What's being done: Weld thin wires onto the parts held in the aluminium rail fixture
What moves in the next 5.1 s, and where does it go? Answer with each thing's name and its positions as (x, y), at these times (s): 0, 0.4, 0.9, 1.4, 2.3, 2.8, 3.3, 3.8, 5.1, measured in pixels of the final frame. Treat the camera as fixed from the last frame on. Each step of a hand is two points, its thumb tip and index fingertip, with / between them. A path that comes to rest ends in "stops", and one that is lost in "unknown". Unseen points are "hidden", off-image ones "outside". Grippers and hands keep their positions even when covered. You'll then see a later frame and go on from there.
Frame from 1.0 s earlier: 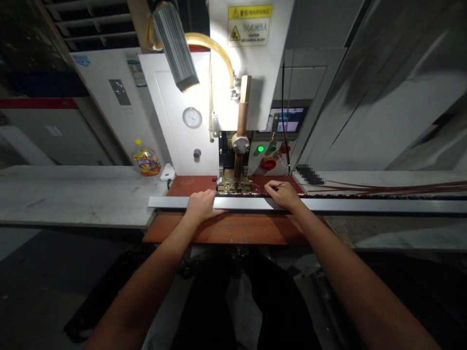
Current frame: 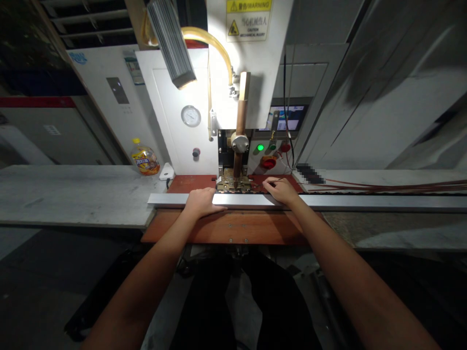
thin wire: (271, 183) (270, 182) (269, 181) (266, 180) (257, 181) stops
right hand: (265, 183)/(262, 189) (264, 182)/(261, 187) (263, 181)/(260, 186) (259, 179)/(257, 185) (250, 182)/(251, 189) (250, 182)/(249, 188) stops

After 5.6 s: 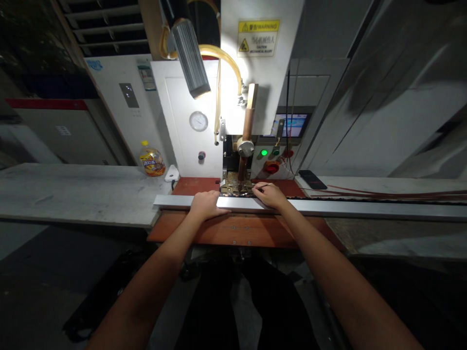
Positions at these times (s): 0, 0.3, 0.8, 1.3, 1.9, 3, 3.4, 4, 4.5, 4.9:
long aluminium rail fixture: (311, 207) (312, 209) (313, 210) (314, 211) (314, 210) (316, 211) stops
thin wire: (260, 189) (261, 191) (261, 193) (262, 194) (261, 194) (265, 194) (267, 194) (269, 194) stops
right hand: (253, 189)/(251, 193) (254, 190)/(251, 194) (254, 192)/(252, 197) (255, 193)/(254, 198) (255, 193)/(254, 198) (260, 194)/(258, 199) (261, 194)/(260, 199) (263, 194)/(261, 198) stops

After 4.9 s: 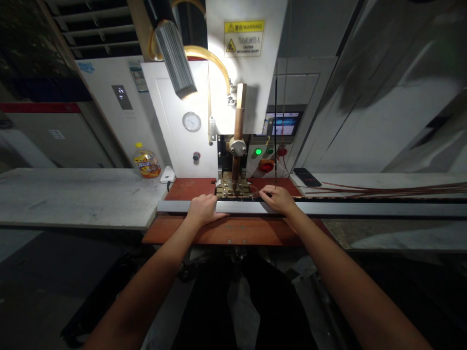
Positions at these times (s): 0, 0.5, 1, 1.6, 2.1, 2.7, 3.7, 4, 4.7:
thin wire: (266, 193) (266, 192) (266, 192) (265, 190) (265, 188) (263, 187) (259, 184) (257, 183) (254, 186)
right hand: (260, 192)/(258, 196) (260, 192)/(259, 196) (260, 191)/(258, 195) (259, 190)/(256, 194) (258, 188)/(256, 192) (258, 187)/(255, 191) (253, 183)/(252, 191) (251, 184)/(249, 190) (247, 187)/(246, 193)

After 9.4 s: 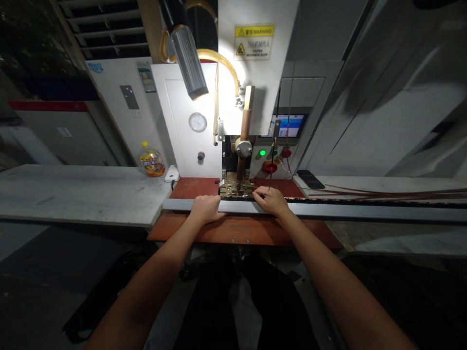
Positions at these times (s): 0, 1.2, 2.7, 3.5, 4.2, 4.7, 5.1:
thin wire: (260, 193) (262, 193) (266, 194) (270, 193) stops
left hand: (226, 212)/(217, 204) (227, 213)/(219, 205) (231, 214)/(223, 205) (235, 213)/(226, 206) (236, 212)/(228, 204) stops
right hand: (255, 193)/(253, 197) (256, 194)/(254, 198) (262, 193)/(260, 198) (265, 193)/(263, 198) (265, 192)/(263, 196) stops

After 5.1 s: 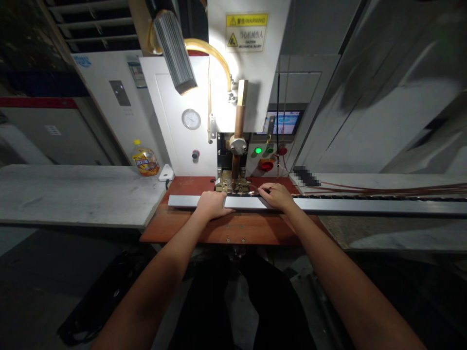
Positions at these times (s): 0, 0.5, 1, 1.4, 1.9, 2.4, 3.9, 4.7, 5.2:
thin wire: (266, 189) (265, 188) (265, 187) (265, 187) (264, 186) (266, 182) (254, 184) stops
left hand: (234, 210)/(223, 201) (234, 210)/(222, 200) (234, 209)/(222, 199) (234, 209)/(222, 199) (235, 209)/(222, 199) (235, 209)/(222, 200) (235, 211)/(224, 198) (225, 211)/(215, 196) (225, 210)/(213, 198)
right hand: (259, 189)/(257, 193) (258, 188)/(256, 192) (258, 187)/(255, 192) (258, 187)/(255, 191) (258, 186)/(255, 191) (259, 182)/(258, 189) (247, 186)/(245, 191) stops

